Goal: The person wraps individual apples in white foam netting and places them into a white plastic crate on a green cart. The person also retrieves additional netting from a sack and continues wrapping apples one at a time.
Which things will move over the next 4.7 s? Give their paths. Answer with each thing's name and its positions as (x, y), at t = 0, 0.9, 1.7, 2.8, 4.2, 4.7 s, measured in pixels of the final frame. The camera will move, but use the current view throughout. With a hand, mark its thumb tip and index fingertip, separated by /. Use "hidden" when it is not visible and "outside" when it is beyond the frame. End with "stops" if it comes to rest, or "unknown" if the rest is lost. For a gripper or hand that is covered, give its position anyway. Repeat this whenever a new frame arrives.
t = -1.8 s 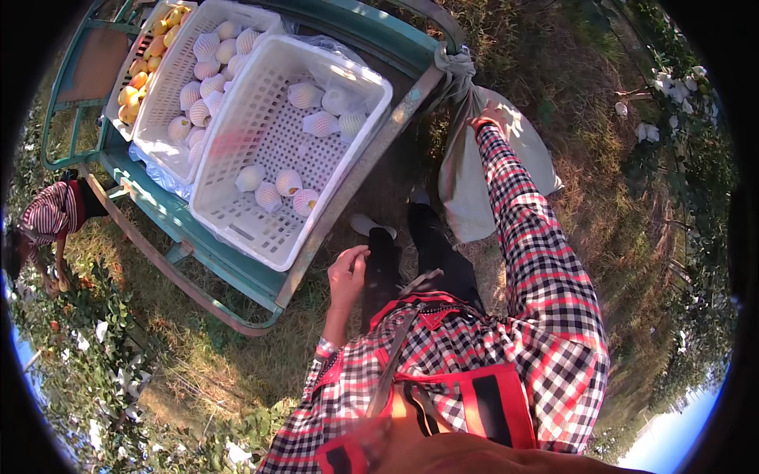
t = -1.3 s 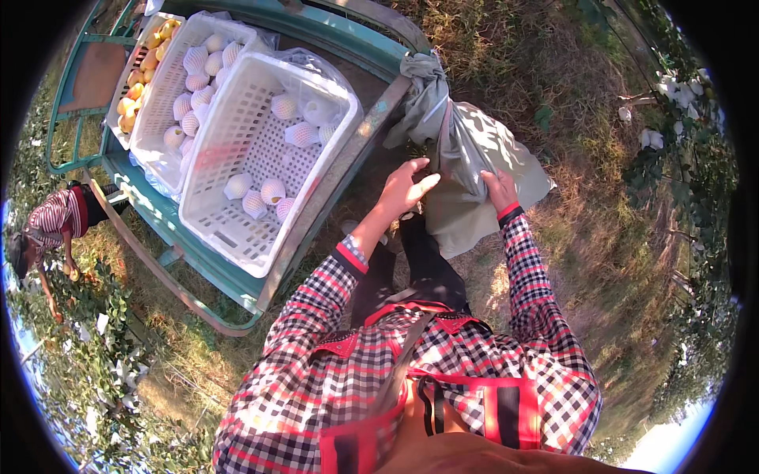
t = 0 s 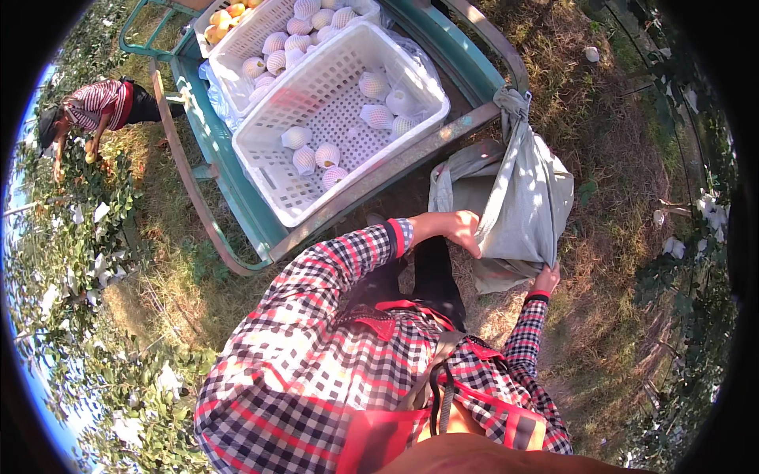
gray-green woven sack: (512, 204) (515, 207) (506, 194) (483, 193) (482, 188) (476, 190)
left hand: (479, 255)/(465, 242) (508, 313)/(509, 282) (463, 212)/(456, 207) (421, 207)/(420, 205) (470, 216)/(450, 201) (459, 226)/(439, 214)
right hand: (546, 261)/(549, 256) (540, 232)/(534, 228) (557, 238)/(545, 212) (518, 228)/(515, 223) (480, 258)/(469, 256) (473, 265)/(466, 266)

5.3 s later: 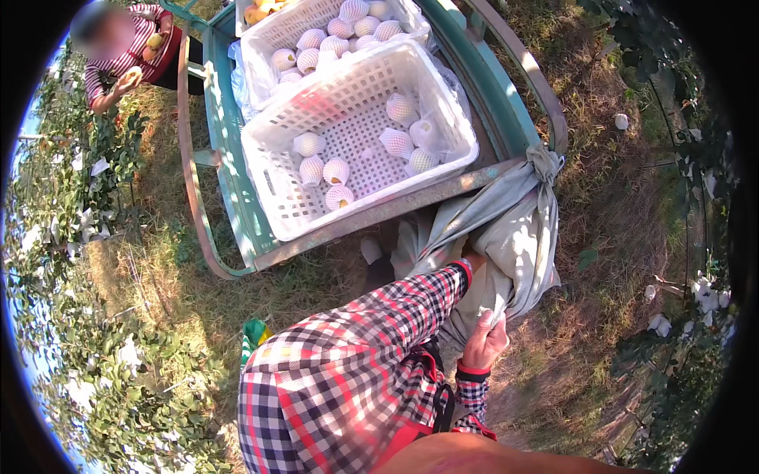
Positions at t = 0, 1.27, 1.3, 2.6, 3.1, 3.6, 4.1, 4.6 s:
gray-green woven sack: (498, 243) (501, 220) (505, 220) (467, 234) stops
bunch of white foam nets: hidden (468, 234) (466, 233) (399, 221) (309, 235) (305, 233) (393, 143) (413, 145)
left hand: (488, 247)/(479, 232) (453, 221)/(455, 201) (451, 221)/(454, 202) (368, 225)/(370, 189) (287, 244)/(289, 217) (294, 251)/(287, 224) (376, 156)/(360, 136) (414, 152)/(406, 147)
right hand: (486, 312)/(486, 308) (505, 274)/(500, 276) (506, 273)/(501, 274) (423, 250)/(434, 232) (336, 256)/(346, 237) (328, 255)/(330, 224) (411, 166)/(419, 158) (422, 154)/(441, 152)

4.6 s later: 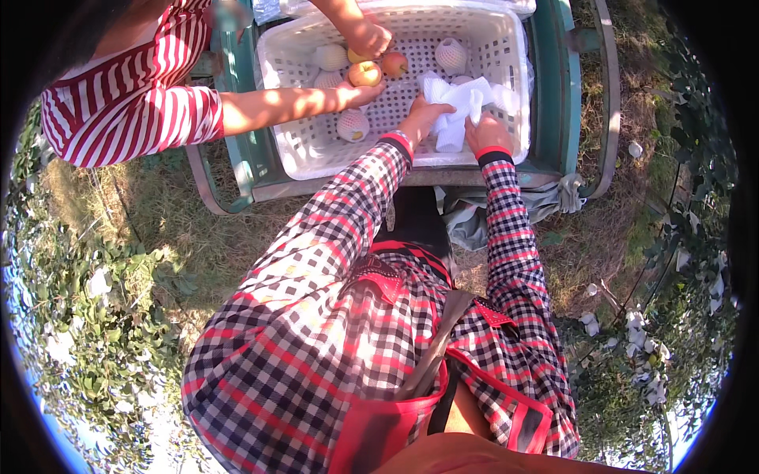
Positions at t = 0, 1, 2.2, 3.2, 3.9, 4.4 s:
bunch of white foam nets: (460, 104) (444, 85) stops
yellow-red apple: (364, 73) (364, 73) (364, 73) (375, 82) (348, 127) (350, 146)
white foam net sleeve: hidden (436, 102) (381, 139) (318, 96) (345, 114) (382, 142)
left hand: (455, 109)/(445, 96) (437, 113)/(435, 87) (380, 137)/(381, 142) (317, 120)/(325, 93) (357, 142)/(351, 111) (319, 142)/(359, 131)
right hand: (467, 119)/(483, 122) (442, 120)/(445, 108) (384, 153)/(378, 120) (371, 103)/(379, 59) (372, 130)/(359, 87) (393, 131)/(354, 126)

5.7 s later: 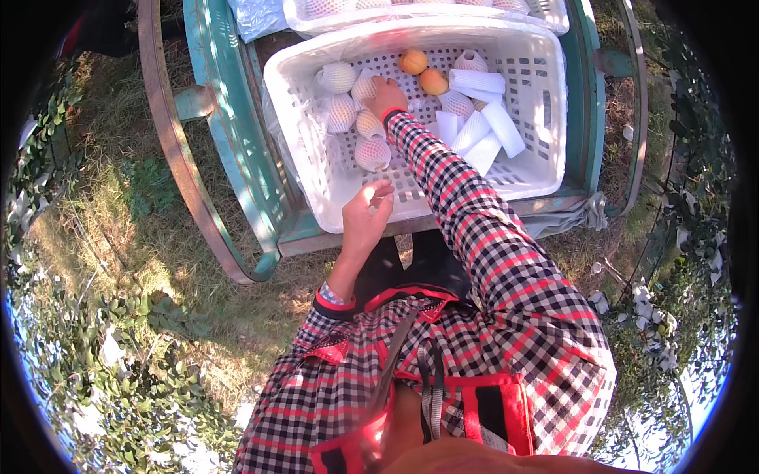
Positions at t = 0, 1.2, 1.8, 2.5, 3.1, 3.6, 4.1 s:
yellow-red apple: (433, 81) (433, 81) (434, 76) (424, 134) (425, 194) (385, 144) (403, 75)
white foam net sleeve: (480, 155) (430, 157) (406, 198) (403, 112) (461, 185) (392, 141) (403, 75)
left hand: (390, 196)/(385, 180) (421, 155)/(414, 146) (393, 201)/(397, 195) (428, 156)/(406, 127) (385, 186)/(423, 164) (394, 149)/(360, 120) (405, 173)/(389, 146)
right hand: (360, 98)/(375, 79) (415, 137)/(423, 120) (425, 77)/(431, 72) (438, 116)/(413, 133) (478, 175)/(413, 156) (408, 169)/(409, 163) (393, 71)/(398, 75)

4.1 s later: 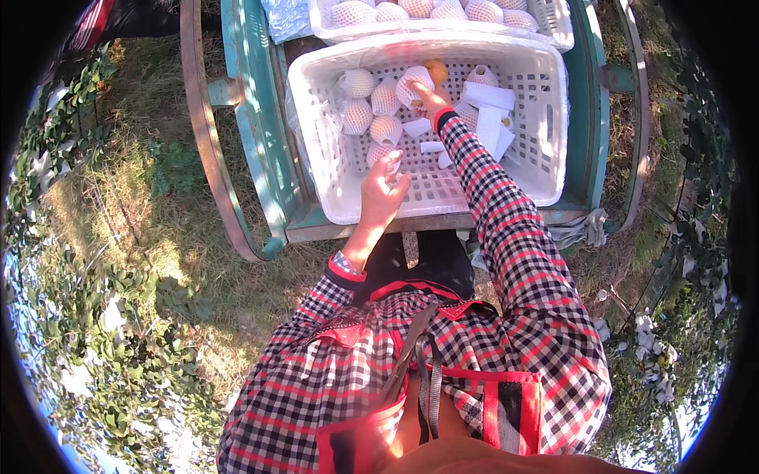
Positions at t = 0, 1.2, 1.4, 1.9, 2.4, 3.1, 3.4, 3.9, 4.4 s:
yellow-red apple: (414, 87) (389, 79) stops
yellow-red apple: (436, 72) (436, 72) (436, 72) (439, 81) (486, 133) (474, 328) (400, 267) (404, 286) (369, 209)
white foam net sleeve: (414, 87) (389, 79) stops
white foam net sleeve: (417, 127) (417, 127) (417, 127) (423, 117) (411, 116) (393, 178) (375, 208) (443, 258) (383, 195)
left hand: (409, 177)/(396, 151) (390, 121)/(394, 103) (391, 121)/(391, 99) (422, 133)/(414, 142) (402, 128)/(392, 128) (374, 153)/(378, 134) (416, 186)/(401, 144) (392, 242)/(421, 214) (393, 180)/(364, 160)
right hand: (407, 83)/(413, 87) (393, 81)/(408, 90) (384, 85)/(408, 89) (439, 91)/(448, 70) (439, 129)/(462, 79) (449, 178)/(465, 120) (419, 191)/(401, 151) (461, 215)/(421, 203) (394, 214)/(396, 201)

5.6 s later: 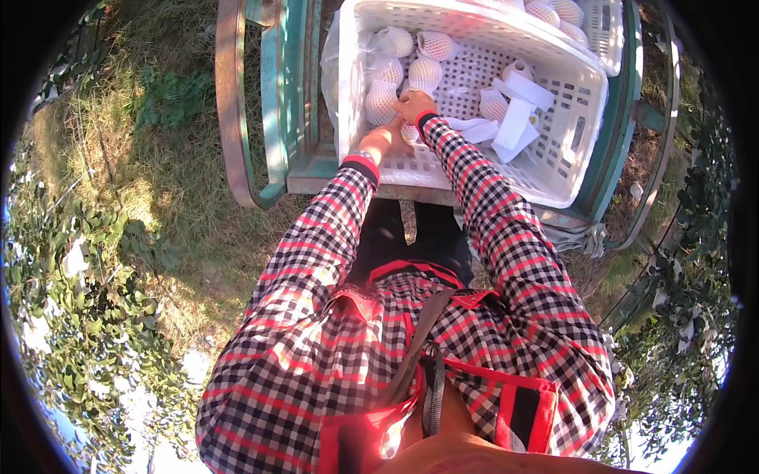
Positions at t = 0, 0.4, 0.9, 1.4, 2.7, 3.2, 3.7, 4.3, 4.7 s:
bunch of white foam nets: (514, 116) (514, 116) (514, 116) (514, 116) (487, 108) (495, 117) (507, 110) (505, 105) (508, 116)
white foam net sleeve: (514, 123) (514, 123) (512, 128) (472, 162) (446, 224) (454, 217) (458, 214) (463, 217) (458, 214)
left hand: (409, 153)/(401, 119) (396, 114)/(382, 107) (440, 133)/(439, 110) (446, 163)/(441, 150) (417, 219)/(418, 217) (425, 212)/(429, 211) (430, 210)/(431, 210) (439, 215)/(437, 215) (432, 207)/(434, 209)
right hand: (389, 105)/(401, 103) (393, 110)/(399, 99) (508, 135)/(514, 133) (468, 160)/(476, 155) (471, 119)/(478, 109) (484, 137)/(498, 132) (514, 117)/(520, 105) (520, 109)/(533, 100) (512, 133)/(532, 127)

